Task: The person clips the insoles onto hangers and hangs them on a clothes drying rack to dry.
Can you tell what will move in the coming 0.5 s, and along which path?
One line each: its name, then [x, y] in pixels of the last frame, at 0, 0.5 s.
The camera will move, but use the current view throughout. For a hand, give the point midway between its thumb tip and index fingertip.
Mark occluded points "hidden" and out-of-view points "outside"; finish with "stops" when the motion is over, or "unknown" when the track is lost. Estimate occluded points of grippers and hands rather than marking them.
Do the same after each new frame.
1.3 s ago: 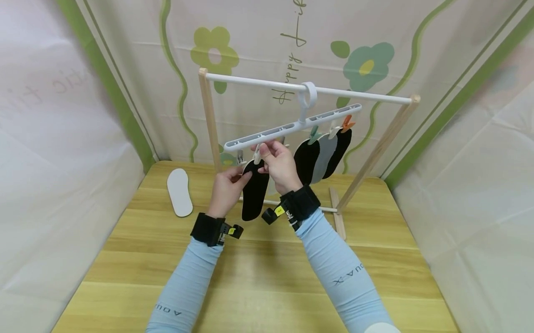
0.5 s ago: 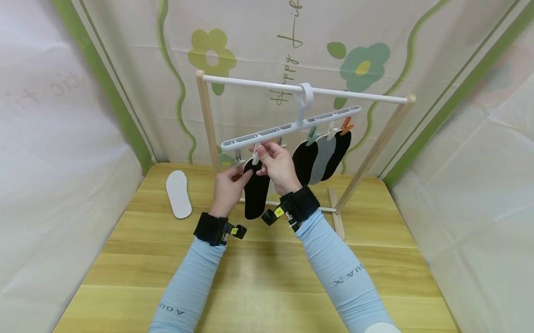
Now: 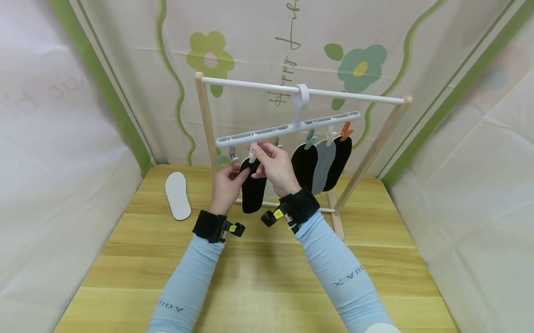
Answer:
right hand: [252, 143] [264, 147]

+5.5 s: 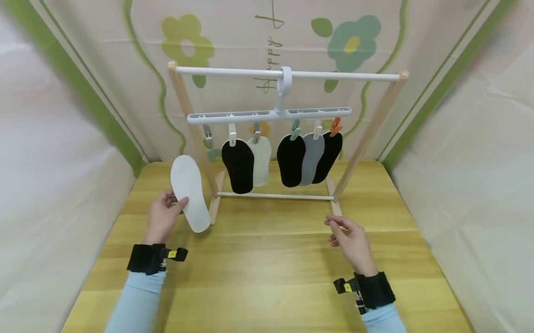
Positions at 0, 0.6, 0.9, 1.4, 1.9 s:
white insole: [190, 193] [202, 206] [207, 206] [208, 202] [212, 198]
left hand: [181, 196] [194, 209] [199, 210] [200, 206] [205, 203]
right hand: [329, 221] [288, 206] [260, 186] [225, 153] [212, 143]

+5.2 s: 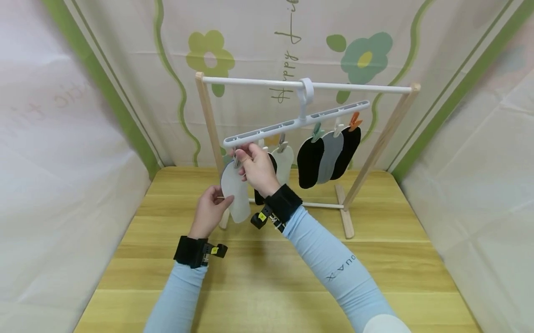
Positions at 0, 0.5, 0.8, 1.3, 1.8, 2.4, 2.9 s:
right hand: [233, 149] [233, 147] [235, 148] [237, 155] [263, 186] [316, 203] [342, 209]

